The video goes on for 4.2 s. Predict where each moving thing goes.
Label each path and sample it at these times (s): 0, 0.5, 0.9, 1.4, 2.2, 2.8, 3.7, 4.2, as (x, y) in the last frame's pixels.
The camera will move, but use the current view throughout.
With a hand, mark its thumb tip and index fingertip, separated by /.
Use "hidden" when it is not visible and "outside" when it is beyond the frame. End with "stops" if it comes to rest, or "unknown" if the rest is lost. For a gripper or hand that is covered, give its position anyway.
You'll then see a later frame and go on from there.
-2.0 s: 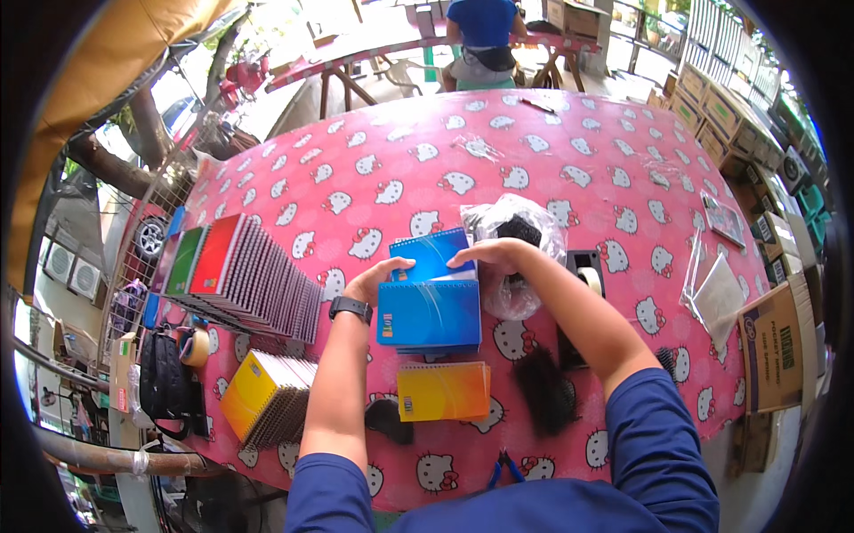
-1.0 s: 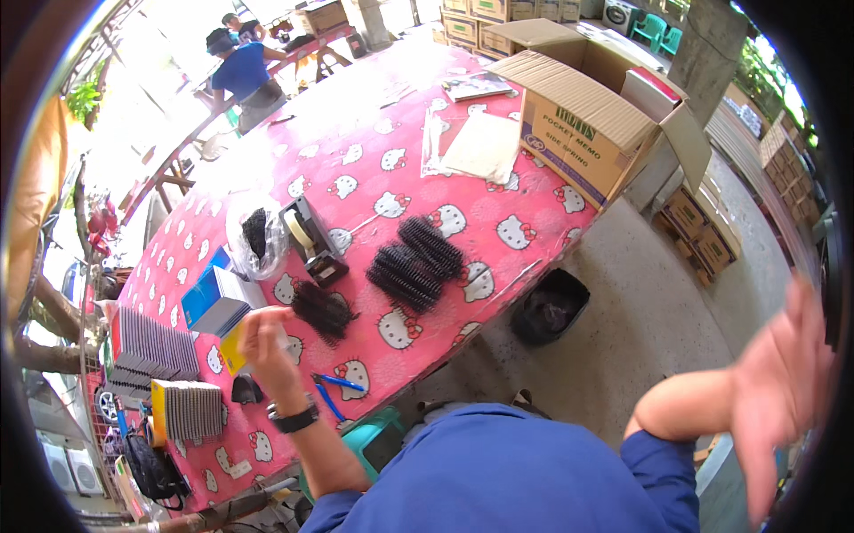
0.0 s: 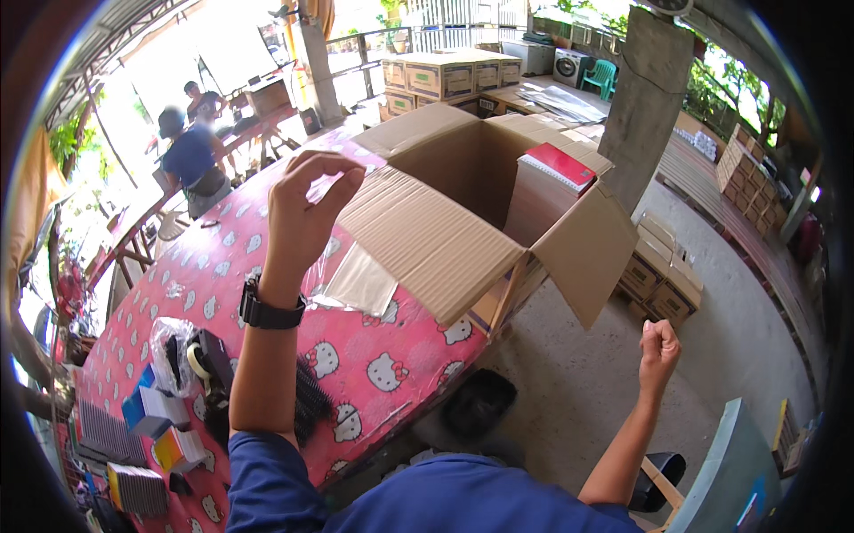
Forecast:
stack of pink notebooks: (554, 176) (554, 176) (553, 177) (545, 179) (533, 195) (526, 205) (525, 198) (505, 157)
left hand: (354, 176)/(351, 169) (510, 143)/(497, 155) (538, 153)/(537, 168) (522, 176)/(512, 182) (522, 190)/(523, 214) (501, 189)/(502, 215) (499, 177)/(502, 197) (455, 144)/(462, 154)
right hand: (642, 324)/(647, 333) (591, 287)/(592, 274) (627, 220)/(623, 217) (540, 154)/(524, 149) (519, 177)/(511, 197) (516, 161)/(505, 187) (522, 157)/(504, 193) (519, 139)/(496, 151)

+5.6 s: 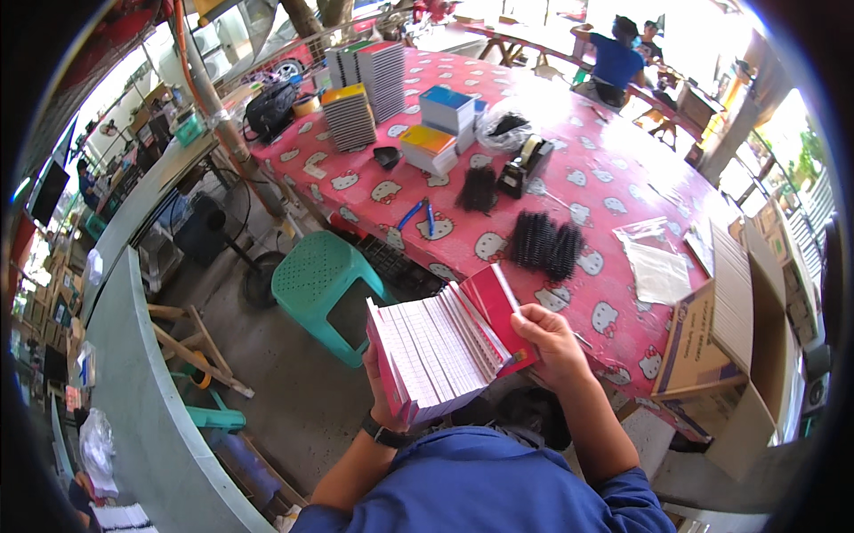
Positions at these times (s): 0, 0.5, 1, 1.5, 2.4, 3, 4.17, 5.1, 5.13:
stack of pink notebooks: (443, 344) (439, 230) (408, 190) (389, 170) (466, 163) (489, 148) (484, 139) stops
stack of pink notebooks: (733, 398) (733, 398) (733, 398) (733, 398) (733, 398) (733, 398) (733, 398) (711, 394) (713, 394)
large open cardboard box: (734, 340) (734, 340) (734, 340) (734, 340) (734, 340) (734, 340) (734, 340) (710, 355) (710, 353)
left hand: (367, 341)/(411, 318) (403, 247)/(422, 244) (386, 195)/(409, 201) (375, 180)/(402, 193) (464, 168)/(476, 175) (483, 151)/(486, 160) (761, 281)/(770, 276) (718, 381)/(709, 390) (720, 381)/(711, 390)
right hand: (523, 312)/(513, 314) (520, 208)/(512, 202) (437, 210)/(443, 209) (393, 194)/(427, 181) (475, 203)/(497, 204) (492, 174)/(502, 178) (751, 407)/(758, 404) (750, 412)/(742, 403) (750, 411)/(742, 402)

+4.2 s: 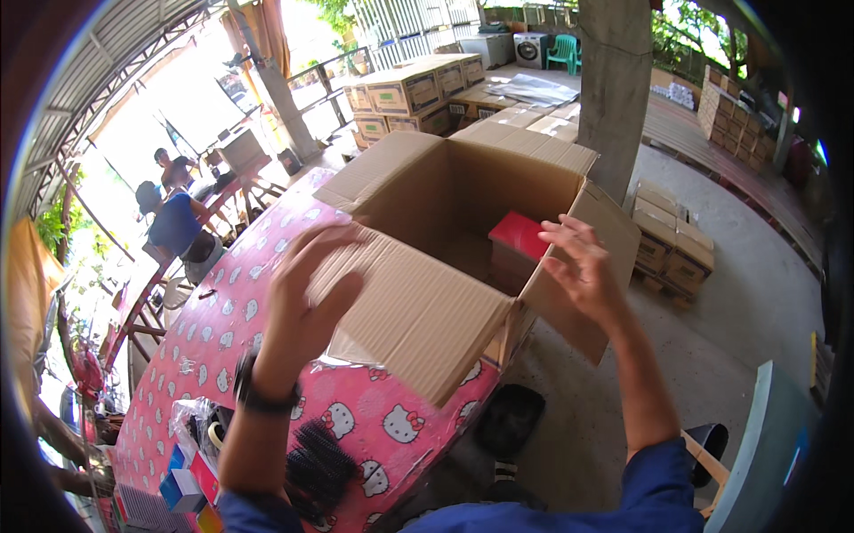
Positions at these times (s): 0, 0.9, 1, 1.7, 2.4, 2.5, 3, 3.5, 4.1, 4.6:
stack of pink notebooks: (520, 243) (506, 276) (506, 274) (461, 190) (307, 482) (312, 492) (325, 526) (335, 529) (339, 527) (343, 528)
large open cardboard box: (467, 247) (459, 268) (457, 267) (447, 250) (485, 211) stops
left hand: (362, 273)/(359, 237) (493, 262)/(501, 267) (494, 259)/(502, 265) (465, 205)/(466, 130) (189, 484)/(176, 439) (239, 516)/(239, 485) outside/(289, 524) outside/(299, 530) outside outside
right hand: (547, 259)/(546, 239) (553, 261)/(534, 265) (553, 261)/(534, 265) (538, 240)/(537, 225) (310, 487)/(296, 473) (314, 489)/(299, 489) (315, 517)/(315, 519) (321, 526)/(321, 520) (332, 520)/(328, 517) (334, 525)/(333, 522)

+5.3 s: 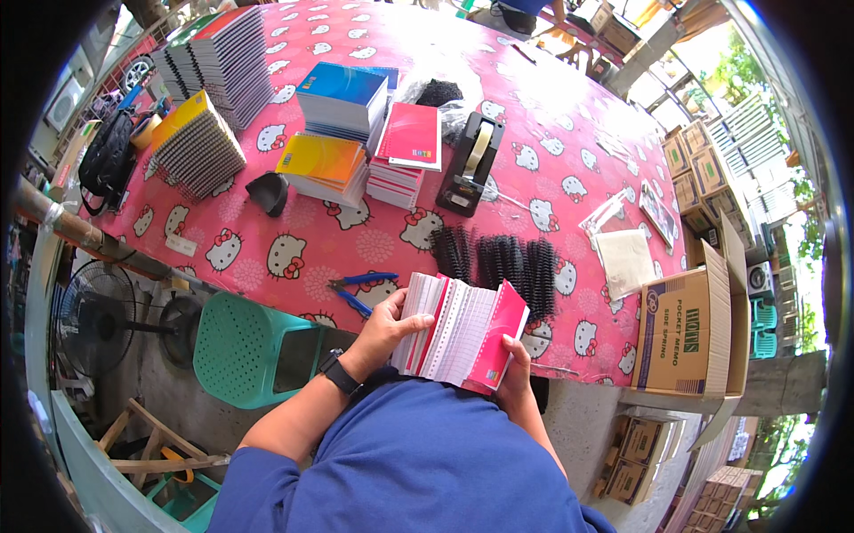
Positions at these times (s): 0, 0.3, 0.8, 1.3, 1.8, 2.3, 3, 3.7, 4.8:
stack of pink notebooks: (459, 332) (459, 334) (462, 332) (437, 336) (462, 333) (411, 317) (405, 278) (395, 269) (407, 109)
left hand: (431, 318)/(426, 292) (428, 316)/(415, 281) (430, 334)/(406, 270) (422, 317)/(437, 324) (361, 316)/(419, 315) (403, 314)/(402, 282) (401, 341)/(371, 255) (396, 315)/(372, 238) (367, 103)/(393, 117)
right hand: (504, 337)/(479, 324) (505, 336)/(480, 322) (501, 335)/(476, 322) (480, 345)/(450, 296) (494, 333)/(468, 312) (413, 321)/(421, 283) (401, 330)/(443, 252) (394, 312)/(422, 235) (450, 104)/(452, 119)

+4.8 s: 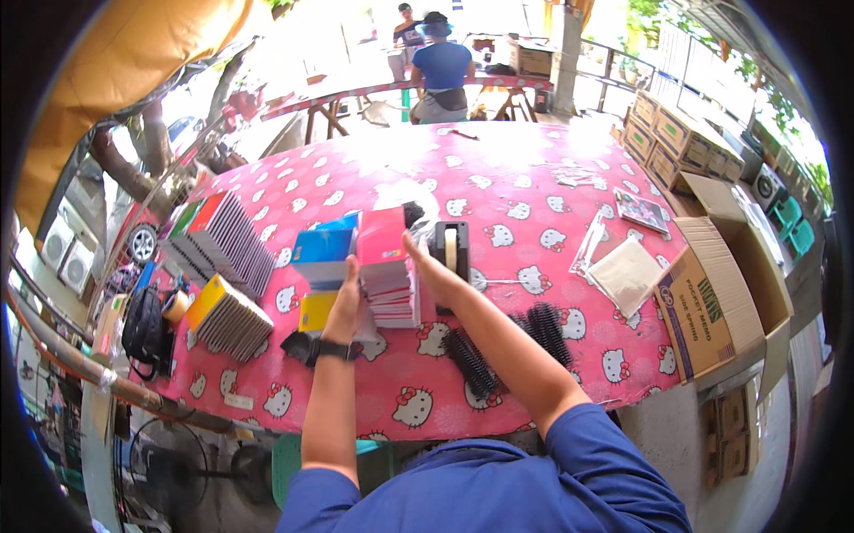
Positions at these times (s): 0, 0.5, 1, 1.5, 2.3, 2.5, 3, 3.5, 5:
stack of pink notebooks: hidden (742, 326) (742, 326) (743, 326) (747, 329) (747, 326) (751, 324) (742, 301) (472, 416)
left hand: (352, 257)/(379, 257) (694, 251)/(700, 237) (722, 316)/(710, 315) (723, 320)/(709, 337) (719, 328)/(711, 337) (721, 326)/(711, 334) (724, 325)/(714, 334) (713, 292)/(709, 296) (432, 420)/(434, 383)
right hand: (412, 236)/(425, 239) (768, 355)/(771, 339) (754, 339)/(754, 333) (750, 341)/(751, 332) (749, 347)/(753, 335) (748, 344)/(754, 334) (748, 344)/(751, 333) (749, 353)/(750, 341) (479, 407)/(488, 354)

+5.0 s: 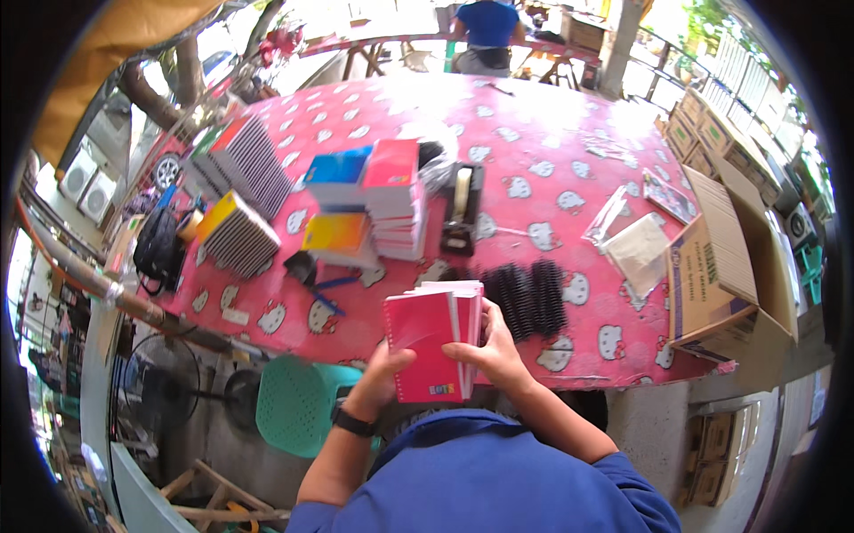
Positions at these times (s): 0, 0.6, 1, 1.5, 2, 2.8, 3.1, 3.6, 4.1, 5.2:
stack of pink notebooks: (432, 342) (369, 359) (384, 331) (376, 344) (382, 361) (384, 364) (393, 360) (410, 334) (403, 332) (395, 323)
left hand: (400, 346)/(413, 313) (329, 361)/(364, 350) (357, 368)/(353, 324) (346, 346)/(370, 337) (358, 361)/(377, 352) (360, 360)/(379, 353) (371, 355)/(387, 347) (373, 328)/(394, 319) (378, 328)/(388, 322) (366, 321)/(370, 311)
right hand: (451, 343)/(473, 293) (400, 343)/(398, 341) (437, 300)/(443, 284) (413, 327)/(413, 319) (400, 359)/(412, 339) (405, 359)/(416, 345) (404, 355)/(415, 336) (424, 324)/(427, 310) (415, 325)/(423, 307) (422, 316)/(430, 305)

